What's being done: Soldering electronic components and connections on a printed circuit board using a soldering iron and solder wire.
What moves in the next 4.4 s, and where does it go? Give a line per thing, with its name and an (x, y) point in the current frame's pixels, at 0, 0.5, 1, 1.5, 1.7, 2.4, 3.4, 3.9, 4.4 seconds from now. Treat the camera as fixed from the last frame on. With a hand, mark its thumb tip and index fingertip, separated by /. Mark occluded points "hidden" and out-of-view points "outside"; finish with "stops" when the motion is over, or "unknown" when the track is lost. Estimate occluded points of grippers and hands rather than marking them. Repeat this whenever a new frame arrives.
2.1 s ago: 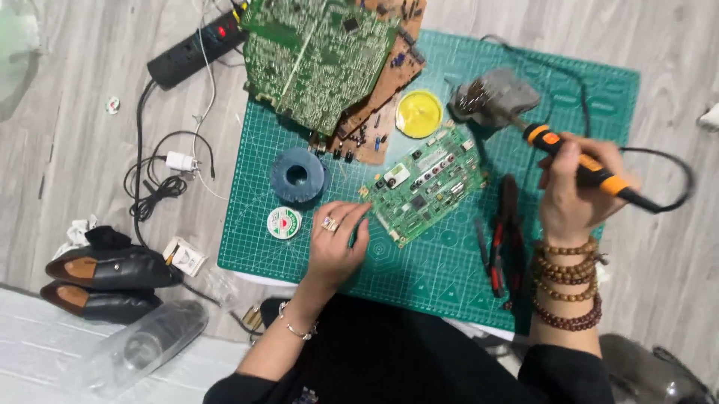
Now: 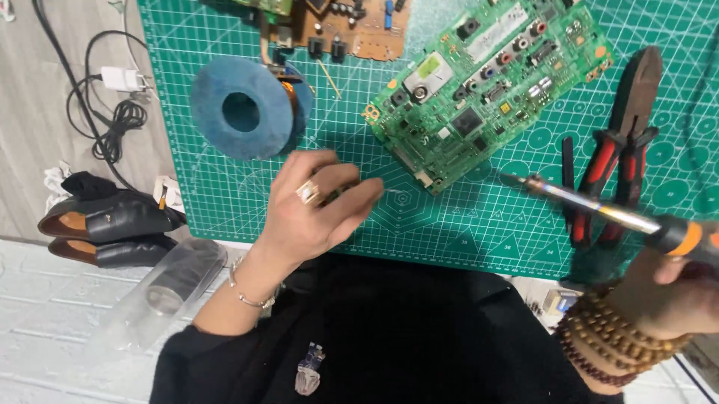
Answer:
black and orange soldering iron: (667, 233) (590, 252) (599, 260) (569, 251) (568, 247) stops
left hand: (376, 188)/(376, 183) (430, 151)/(428, 159) (427, 145)/(423, 155) (429, 142)/(424, 156) (427, 142)/(421, 155) (431, 141)/(421, 153) (432, 137)/(423, 153) (429, 130)/(425, 151) (418, 123)/(425, 150)
right hand: outside (661, 288)/(638, 264) (673, 292)/(634, 264) (647, 293)/(611, 258) (643, 292)/(617, 260) (627, 278)/(619, 258) (632, 277)/(625, 255) (601, 251)/(626, 257) (630, 276)/(613, 252)

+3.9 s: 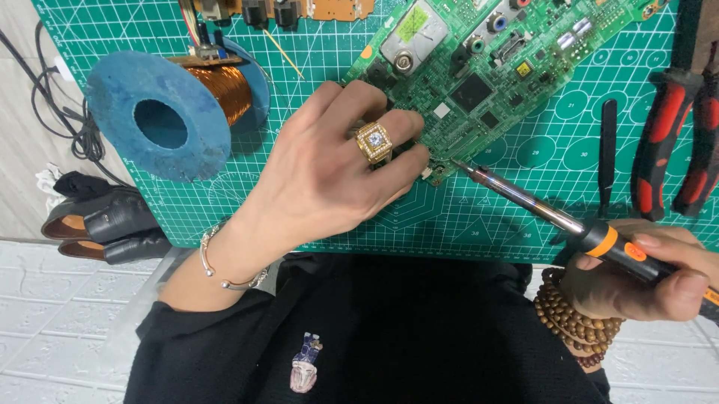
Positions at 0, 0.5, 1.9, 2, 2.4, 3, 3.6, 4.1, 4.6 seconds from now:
black and orange soldering iron: (593, 237) (594, 237) (584, 235) (583, 235) (590, 231) (587, 236) (588, 236) (593, 229) (604, 219)
left hand: (410, 121)/(406, 151) (395, 113)/(405, 151) (414, 120)/(401, 147) (413, 121)/(401, 146) (414, 122)/(400, 147) (400, 116)/(409, 154) (402, 119)/(408, 156) (408, 124)/(396, 140) (408, 121)/(393, 136)
right hand: (639, 246)/(675, 262) (676, 279)/(655, 248) (672, 280)/(643, 249) (675, 278)/(637, 245) (694, 272)/(637, 242) (675, 270)/(633, 247) (674, 270)/(632, 243) (689, 261)/(644, 234) (707, 254)/(649, 225)

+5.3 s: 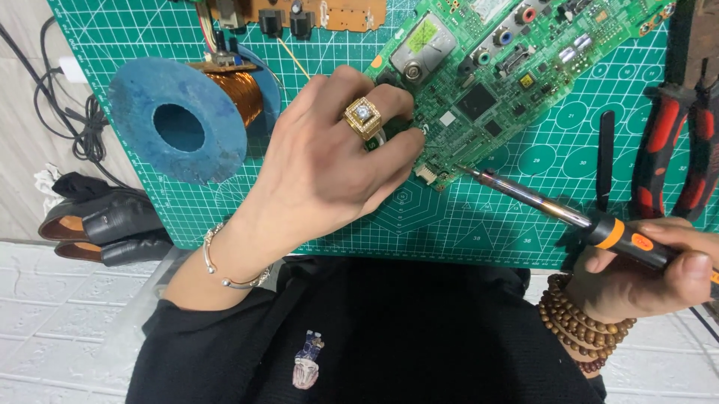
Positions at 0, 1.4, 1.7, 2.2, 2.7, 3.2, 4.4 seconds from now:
right hand: (700, 266)/(648, 242) (698, 264)/(659, 238) (695, 265)/(658, 242) (685, 263)/(668, 244) (695, 271)/(650, 234) (694, 270)/(645, 235) (660, 257)/(649, 238)

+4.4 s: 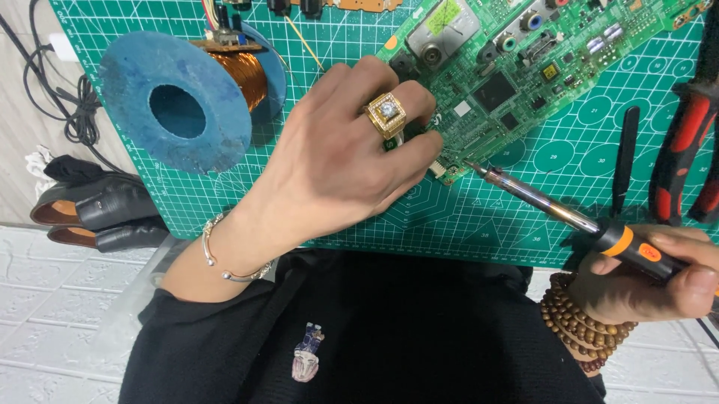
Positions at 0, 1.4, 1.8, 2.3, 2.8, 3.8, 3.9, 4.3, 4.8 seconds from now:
left hand: (432, 119)/(418, 138) (421, 107)/(415, 150) (422, 104)/(416, 152) (423, 104)/(421, 149) (429, 107)/(422, 151) (443, 135)/(428, 149) (422, 148)/(430, 151) (400, 155)/(411, 156) (388, 148)/(399, 149)
right hand: (678, 260)/(666, 240) (694, 271)/(658, 239) (664, 256)/(655, 240) (614, 242)/(689, 266) (603, 288)/(661, 241) (686, 258)/(676, 251) (695, 268)/(657, 246) (708, 265)/(672, 245) (708, 272)/(655, 249)

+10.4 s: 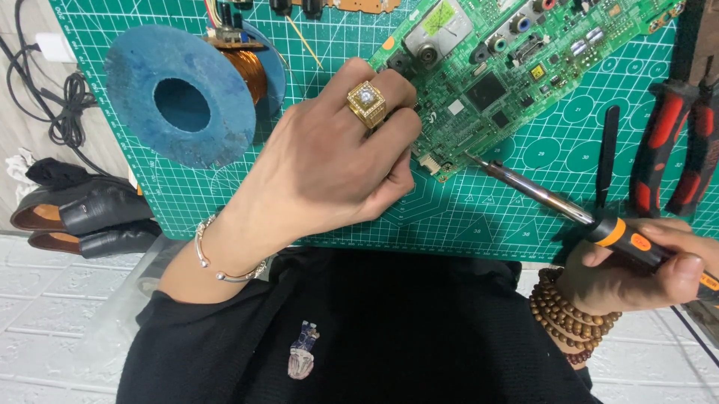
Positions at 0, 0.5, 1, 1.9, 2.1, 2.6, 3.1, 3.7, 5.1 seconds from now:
black and orange soldering iron: (603, 227) (603, 226) (602, 224) (615, 221) (600, 229) (622, 218) (623, 218) (624, 218) (601, 231)
right hand: (690, 263)/(643, 240) (689, 265)/(647, 238) (689, 260)/(648, 233) (696, 257)/(653, 238) (683, 266)/(648, 237) (707, 260)/(661, 231) (706, 259)/(661, 230) (708, 260)/(662, 230) (686, 264)/(647, 239)

